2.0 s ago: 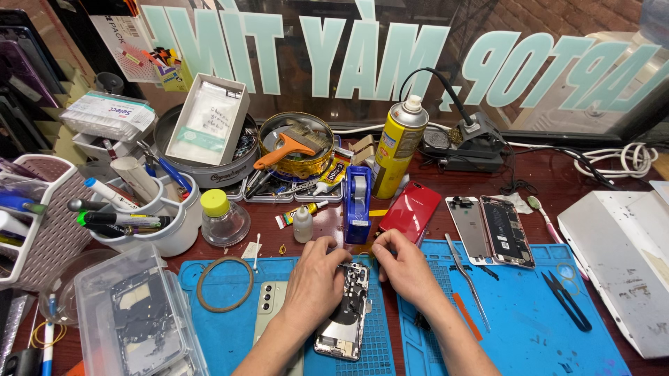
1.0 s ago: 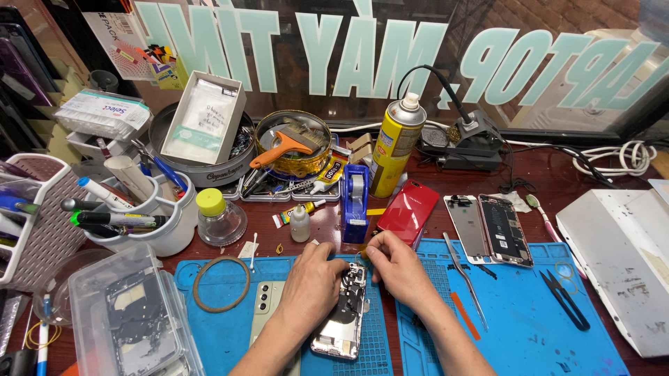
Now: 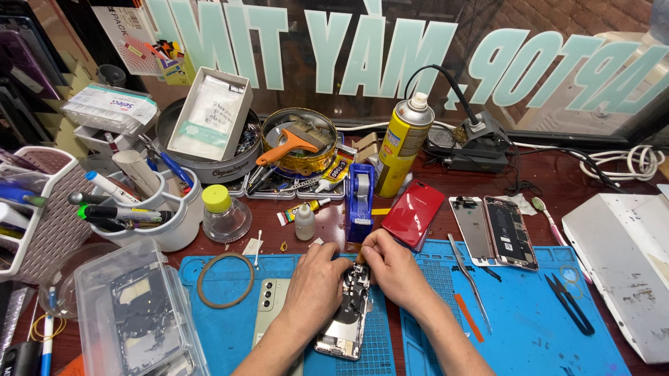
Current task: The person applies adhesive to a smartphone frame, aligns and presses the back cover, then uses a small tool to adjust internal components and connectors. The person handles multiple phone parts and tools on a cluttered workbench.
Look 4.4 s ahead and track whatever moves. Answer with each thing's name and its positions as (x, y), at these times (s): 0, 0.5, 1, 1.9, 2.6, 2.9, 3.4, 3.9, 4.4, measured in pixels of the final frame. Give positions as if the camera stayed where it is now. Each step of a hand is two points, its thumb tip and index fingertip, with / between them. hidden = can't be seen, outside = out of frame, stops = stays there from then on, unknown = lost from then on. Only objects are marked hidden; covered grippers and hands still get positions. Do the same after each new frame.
strip of yellow tape: (358, 254) (367, 249) (370, 253) (365, 256) (358, 259) (353, 261) (354, 264) stops
left hand: (340, 274)/(350, 263) (336, 276)/(348, 265) (347, 243)/(350, 242) (346, 254)/(349, 246) (338, 253)/(339, 237) (332, 254)/(332, 241) (339, 261)/(341, 259) (339, 266)/(338, 264) (343, 261)/(340, 258)
right hand: (364, 248)/(365, 251) (373, 244)/(374, 247) (377, 248)/(374, 249) (371, 258)/(370, 247) (378, 264)/(375, 247) (370, 262)/(370, 248) (370, 265)/(367, 260) (367, 265)/(364, 260) (358, 265)/(363, 261)

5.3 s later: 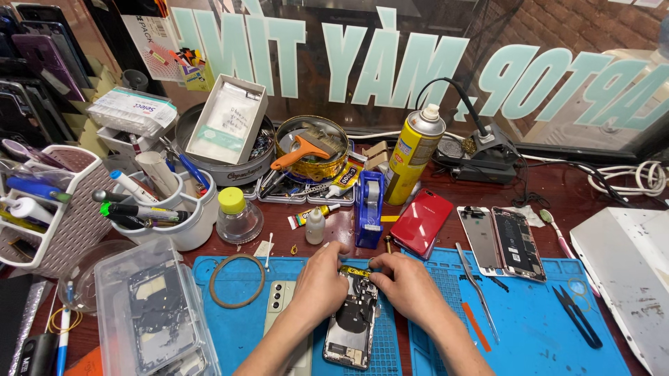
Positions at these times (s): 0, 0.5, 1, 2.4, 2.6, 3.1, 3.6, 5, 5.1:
open smartphone frame: (353, 319) (351, 321) (354, 317) (374, 298) (385, 297) (391, 297) (393, 297) (388, 294) (388, 296)
strip of yellow tape: (355, 272) (356, 274) (359, 270) (369, 251) stops
left hand: (337, 276)/(344, 251) (336, 275)/(333, 267) (343, 274)/(338, 248) (354, 251)/(363, 245) (354, 254)/(366, 244) (356, 256)/(372, 246) (355, 255)/(365, 255) (352, 252)/(366, 244) (355, 252)/(369, 246)
right hand: (372, 277)/(374, 267) (371, 281)/(375, 268) (380, 278)/(381, 264) (387, 249)/(379, 243) stops

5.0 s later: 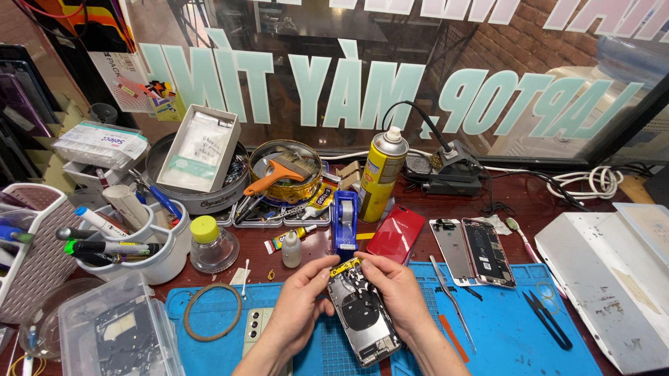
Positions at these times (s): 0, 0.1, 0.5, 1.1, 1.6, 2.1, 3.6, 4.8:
open smartphone frame: (362, 312) (362, 314) (364, 320) (343, 297) (347, 281) (410, 272) (511, 335) (511, 335)
strip of yellow tape: (344, 266) (343, 269) (348, 274) (322, 260) (327, 259) (388, 240) (492, 295) (492, 295)
red Oppo phone: (396, 234) (396, 234) (396, 234) (396, 234) (396, 234) (396, 234) (416, 230) (364, 273)
left hand: (326, 272)/(340, 263) (328, 272)/(343, 264) (331, 274)/(343, 260) (308, 266)/(317, 259) (310, 263)/(321, 258) (279, 256)/(279, 244) (417, 256)/(399, 232) (345, 282)/(354, 266)
right hand: (365, 264)/(354, 256) (364, 265)/(352, 257) (366, 271)/(351, 264) (348, 300)/(358, 242) (352, 314)/(352, 248) (403, 301)/(414, 240) (437, 250)/(436, 240) (387, 262)/(372, 251)

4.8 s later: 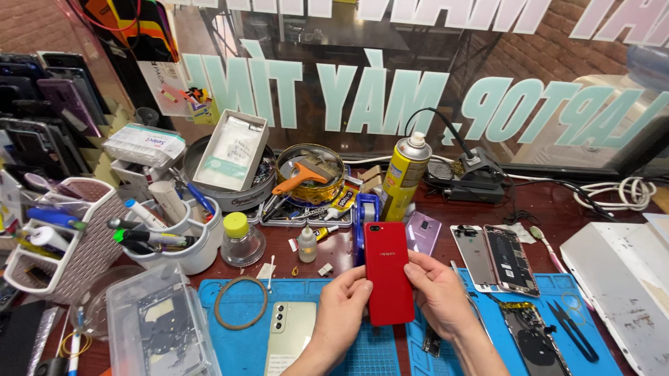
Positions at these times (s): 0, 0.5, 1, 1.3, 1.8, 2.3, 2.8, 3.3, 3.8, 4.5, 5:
red Oppo phone: (389, 273) (374, 267) (470, 227) (440, 239) (431, 233) (413, 235) stops
pale green Samsung phone: (291, 339) (291, 339) (291, 339) (291, 339) (302, 336) (299, 336) (304, 324) (295, 337) (300, 328) (305, 317) (305, 317)
clear plastic box with phone housing: (159, 324) (159, 324) (159, 324) (159, 324) (159, 324) (159, 324) (159, 324) (158, 339) (335, 330) (361, 352) (362, 354)
left hand: (370, 281)/(378, 266) (356, 278)/(364, 267) (367, 286)/(372, 279) (360, 298)/(355, 284) (310, 361)/(304, 301) (314, 364)/(293, 309) (316, 355)/(297, 313) (206, 329)/(161, 285) (346, 362)/(312, 287) (343, 359)/(321, 310) (344, 363)/(334, 311)
right hand: (411, 264)/(396, 253) (390, 284)/(380, 275) (478, 241)/(469, 245) (452, 246)/(443, 250) (441, 239)/(434, 247) (420, 246)/(433, 248) (402, 256)/(422, 245) (287, 325)/(314, 295) (342, 326)/(332, 312) (369, 359)/(388, 360) (379, 340)/(390, 329)

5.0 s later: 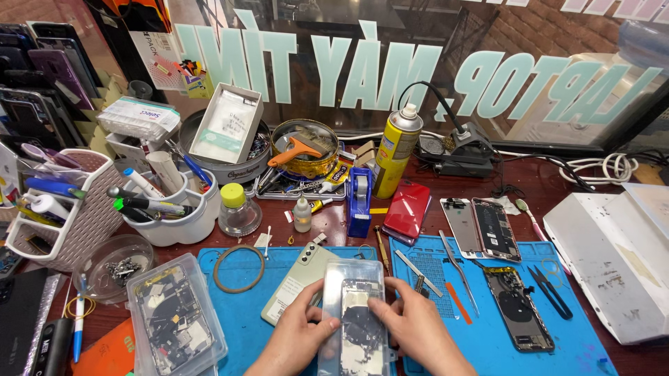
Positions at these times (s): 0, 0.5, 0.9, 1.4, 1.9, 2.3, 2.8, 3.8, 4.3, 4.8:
open smartphone frame: (517, 308) (517, 308) (517, 308) (517, 308) (517, 308) (517, 308) (517, 308) (517, 308) (525, 313) (467, 299)
strip of yellow tape: (500, 269) (500, 269) (500, 269) (500, 269) (500, 269) (500, 269) (500, 269) (501, 273) (502, 275) (439, 256)
pale green Samsung phone: (299, 284) (299, 284) (306, 287) (307, 285) (290, 287) (285, 289) (287, 303) stops
small phone logic board: (419, 297) (420, 294) (421, 291) (434, 261) stops
dual camera module: (320, 238) (320, 238) (320, 238) (320, 238) (320, 238) (316, 240) (345, 255) (471, 251) (534, 280) (485, 254)
left hand: (337, 324)/(327, 279) (339, 334)/(329, 289) (323, 311)/(307, 275) (313, 319)/(302, 260) (287, 324)/(276, 265) (285, 328)/(273, 267) (314, 255)/(317, 242) (398, 255)/(395, 255) (521, 296)/(515, 297) (454, 284)/(455, 272)
right hand: (370, 303)/(381, 294) (390, 292)/(400, 301) (408, 308)/(428, 275) (434, 276)/(447, 247) (330, 247)/(326, 238) (325, 242)/(318, 239) (346, 248)/(341, 250) (483, 254)/(480, 249) (542, 281)/(541, 279) (500, 259)/(496, 254)

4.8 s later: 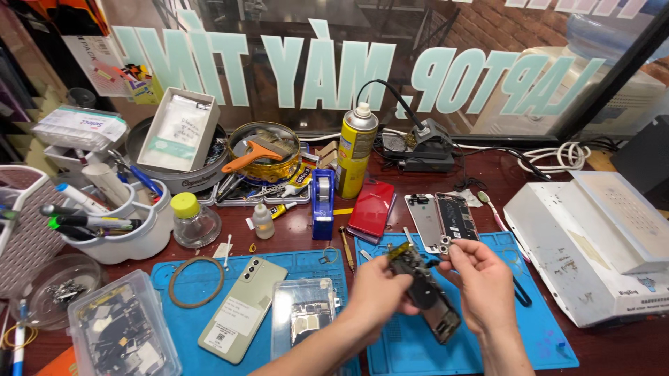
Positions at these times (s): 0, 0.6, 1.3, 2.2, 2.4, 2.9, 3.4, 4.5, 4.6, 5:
open smartphone frame: (423, 291) (295, 340) (355, 314) (311, 331) (311, 331) (303, 330) (303, 328) (296, 331) (291, 335) (299, 331)
strip of yellow tape: (399, 251) (276, 299) (335, 270) (292, 289) (292, 289) (279, 289) hidden hidden hidden hidden
pale green Samsung phone: (244, 309) (244, 309) (244, 309) (222, 287) (214, 298) stops
clear plastic box with phone housing: (304, 322) (304, 322) (404, 307) (408, 301) stops
dual camera module: (444, 245) (332, 294) (411, 249) (316, 274) (314, 274) (312, 275) (296, 282) hidden hidden hidden
left hand: (411, 278)/(413, 265) (269, 327)/(270, 309) (333, 299)/(327, 277) (240, 300)/(230, 267) (269, 300)/(264, 282) (267, 298)/(265, 291) (278, 284)/(281, 279) (280, 279)/(281, 280) stops
right hand: (455, 250)/(452, 245) (340, 291)/(335, 289) (417, 248)/(415, 245) (322, 274)/(321, 270) (320, 275)/(321, 272) (315, 274)/(316, 272) (299, 277)/(301, 274) (284, 288)/(290, 283) (279, 293)/(287, 289) (293, 299)/(286, 286)

